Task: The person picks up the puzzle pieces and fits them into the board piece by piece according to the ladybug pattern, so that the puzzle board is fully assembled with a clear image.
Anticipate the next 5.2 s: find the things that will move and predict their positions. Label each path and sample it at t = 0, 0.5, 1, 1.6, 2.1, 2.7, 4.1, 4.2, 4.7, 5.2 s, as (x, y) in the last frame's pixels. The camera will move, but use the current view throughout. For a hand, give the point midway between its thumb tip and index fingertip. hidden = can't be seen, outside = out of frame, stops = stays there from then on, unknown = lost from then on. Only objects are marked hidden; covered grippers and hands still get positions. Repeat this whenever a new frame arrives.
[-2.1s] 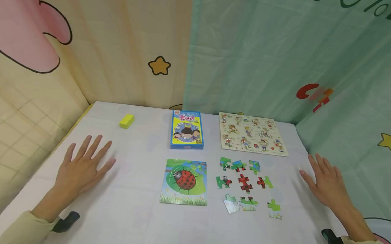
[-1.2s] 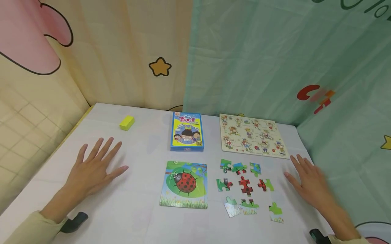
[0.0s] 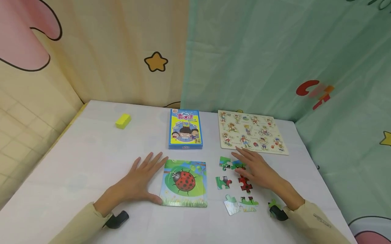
green corner puzzle piece: (225, 163) (225, 163) (225, 164) (224, 162) (213, 162) (202, 163) (175, 168) stops
right hand: (233, 164) (224, 164) (223, 166) (224, 165) (214, 165) (202, 166) (178, 174) (177, 174) (175, 175) (174, 174)

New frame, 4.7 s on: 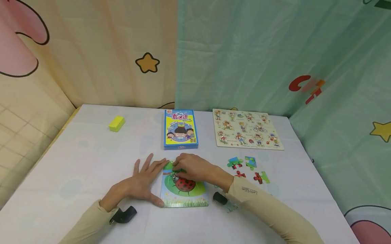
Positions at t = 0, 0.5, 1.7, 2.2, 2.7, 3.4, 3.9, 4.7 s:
blue, green and red edge puzzle piece: (235, 163) (235, 163) (235, 163) (235, 163) (235, 163) (235, 163) (232, 161) (216, 164)
right hand: (172, 175) (171, 175) (203, 164) (223, 159) (236, 164) (236, 165) (234, 164) (218, 168)

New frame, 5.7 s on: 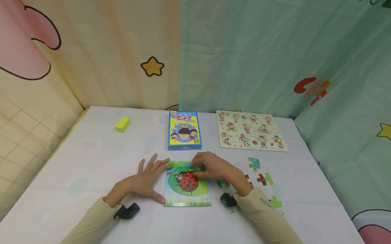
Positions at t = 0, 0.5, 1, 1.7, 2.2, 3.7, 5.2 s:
right hand: (190, 174) (187, 174) (187, 174) (187, 174) (189, 171) (246, 166) (252, 167)

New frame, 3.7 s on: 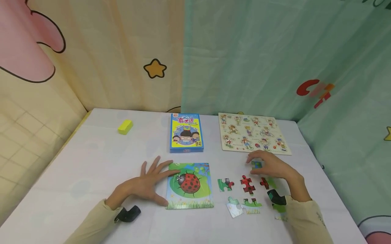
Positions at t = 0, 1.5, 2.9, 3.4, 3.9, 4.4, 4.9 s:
blue and green corner puzzle piece: (257, 165) (257, 166) (217, 163) (205, 167) stops
right hand: (248, 169) (254, 170) (215, 167) (203, 171) (199, 172) stops

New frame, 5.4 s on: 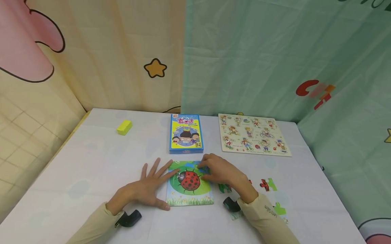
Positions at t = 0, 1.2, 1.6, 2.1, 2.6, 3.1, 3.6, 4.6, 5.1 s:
green puzzle piece with ladybug face: (225, 188) (226, 185) (226, 185) (226, 185) (221, 183) (210, 182) (186, 183) (177, 181) (177, 181)
right hand: (198, 175) (223, 189) (225, 189) (225, 188) (220, 186) (208, 187) (186, 188) (179, 189) (179, 188)

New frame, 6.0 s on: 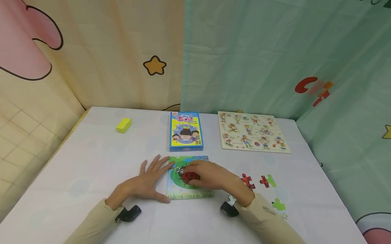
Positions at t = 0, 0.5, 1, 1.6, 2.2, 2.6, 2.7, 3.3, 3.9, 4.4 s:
red spotted center puzzle piece: (247, 181) (247, 181) (247, 181) (248, 183) (248, 183) (248, 183) (248, 182) (233, 171) (209, 168) (192, 174)
right hand: (185, 179) (223, 179) (242, 182) (245, 185) (245, 186) (246, 185) (246, 184) (230, 174) (207, 174) (192, 179)

